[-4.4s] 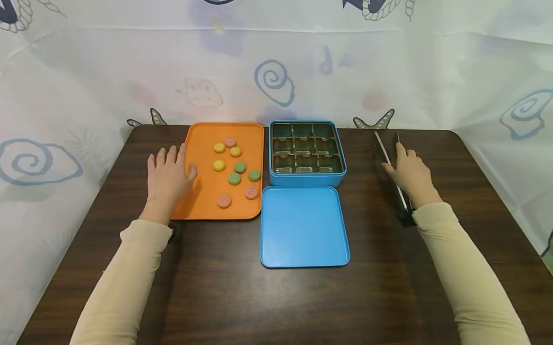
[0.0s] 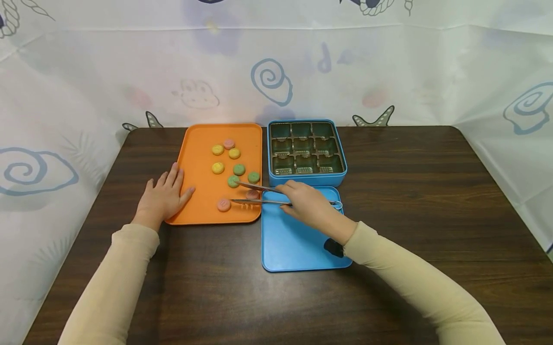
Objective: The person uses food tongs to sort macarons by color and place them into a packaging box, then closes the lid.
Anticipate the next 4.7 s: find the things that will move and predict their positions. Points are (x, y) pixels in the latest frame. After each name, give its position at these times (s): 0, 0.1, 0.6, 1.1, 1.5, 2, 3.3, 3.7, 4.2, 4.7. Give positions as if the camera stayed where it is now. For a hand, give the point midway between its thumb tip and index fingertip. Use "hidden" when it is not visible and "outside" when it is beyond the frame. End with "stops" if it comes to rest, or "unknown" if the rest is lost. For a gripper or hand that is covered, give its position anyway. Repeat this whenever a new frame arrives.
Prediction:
metal food tongs: (282, 196) (281, 196) (280, 196) (282, 196) (289, 177) (306, 141) (306, 136) (298, 139) (273, 173) (261, 194)
pink macaron: (252, 195) (253, 195) (253, 194) (252, 193) (257, 173) (277, 130) (281, 140) stops
right hand: (271, 199) (271, 198) (270, 198) (271, 198) (279, 180) (297, 142) (297, 137) (290, 139) (262, 174) (250, 196)

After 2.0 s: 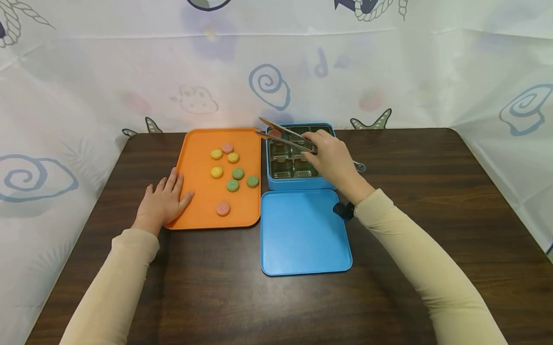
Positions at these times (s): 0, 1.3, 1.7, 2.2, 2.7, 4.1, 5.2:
metal food tongs: (304, 144) (304, 140) (296, 142) (271, 176) (260, 198) (256, 204) (266, 188)
pink macaron: (275, 133) (279, 143) stops
pink macaron: (223, 209) (223, 209) (223, 209) (223, 209) (223, 209) (222, 207) (229, 187)
right hand: (295, 145) (295, 140) (287, 143) (261, 177) (249, 199) (245, 207) (255, 191)

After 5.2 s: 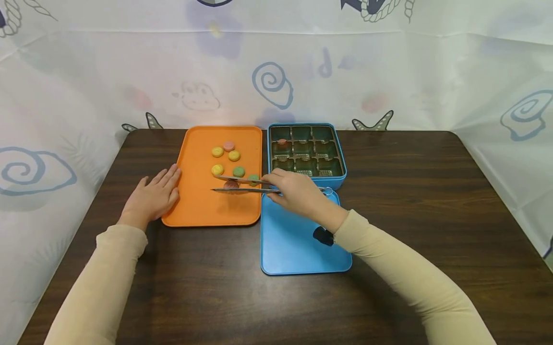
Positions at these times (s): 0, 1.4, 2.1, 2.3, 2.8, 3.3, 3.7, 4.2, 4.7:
metal food tongs: (269, 187) (311, 153) (312, 152) (311, 151) (291, 162) (269, 177) (266, 182) stops
pink macaron: (231, 185) (280, 148) (282, 157) stops
right hand: (258, 189) (301, 156) (302, 153) (300, 153) (279, 163) (257, 180) (254, 185) stops

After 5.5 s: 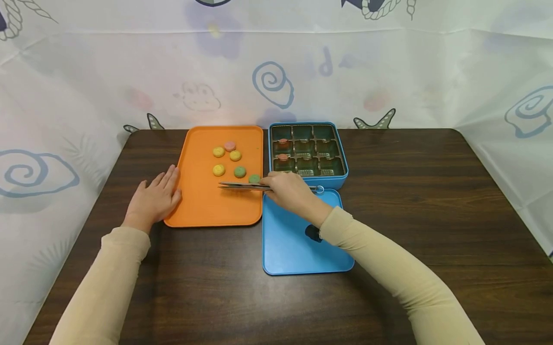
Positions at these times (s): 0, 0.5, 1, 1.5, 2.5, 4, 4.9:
metal food tongs: (268, 187) (282, 175) (319, 169) (325, 172) (308, 171) (281, 186) (279, 188)
green macaron: (235, 185) (247, 170) (279, 159) (285, 164) (284, 174) stops
right hand: (255, 189) (271, 176) (306, 170) (311, 173) (296, 171) (269, 188) (268, 190)

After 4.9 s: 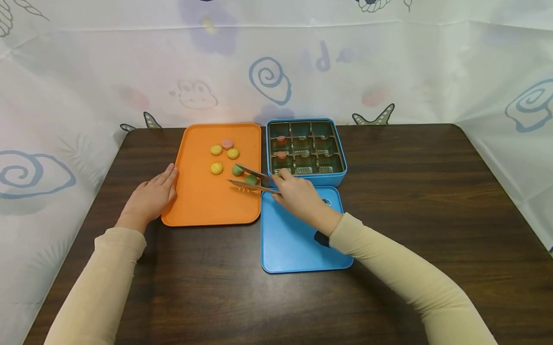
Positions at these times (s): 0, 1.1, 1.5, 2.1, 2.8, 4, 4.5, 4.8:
metal food tongs: (276, 186) (279, 190) (280, 187) (304, 168) (330, 161) (331, 140) (312, 137) (294, 148)
green macaron: (251, 180) (248, 186) (245, 183) (266, 156) (295, 148) (302, 140) stops
right hand: (265, 188) (267, 193) (267, 189) (290, 169) (319, 160) (320, 138) (301, 137) (281, 148)

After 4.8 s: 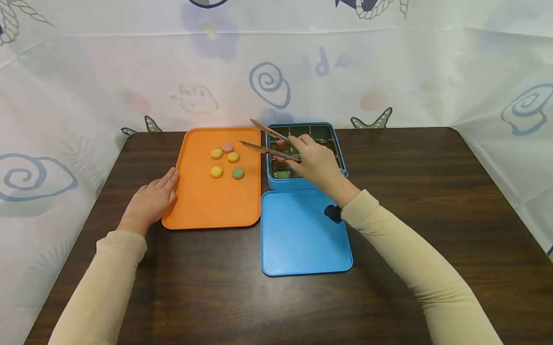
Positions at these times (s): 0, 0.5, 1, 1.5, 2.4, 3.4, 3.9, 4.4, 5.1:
metal food tongs: (293, 150) (275, 169) (268, 175) (266, 176) (266, 177) (278, 169) (316, 148) (341, 143) (352, 144)
green macaron: (238, 173) (238, 173) (238, 173) (238, 173) (237, 173) (242, 162) (279, 134) (309, 128) (319, 135)
right hand: (281, 150) (262, 170) (255, 178) (252, 178) (252, 180) (264, 170) (302, 149) (327, 141) (337, 143)

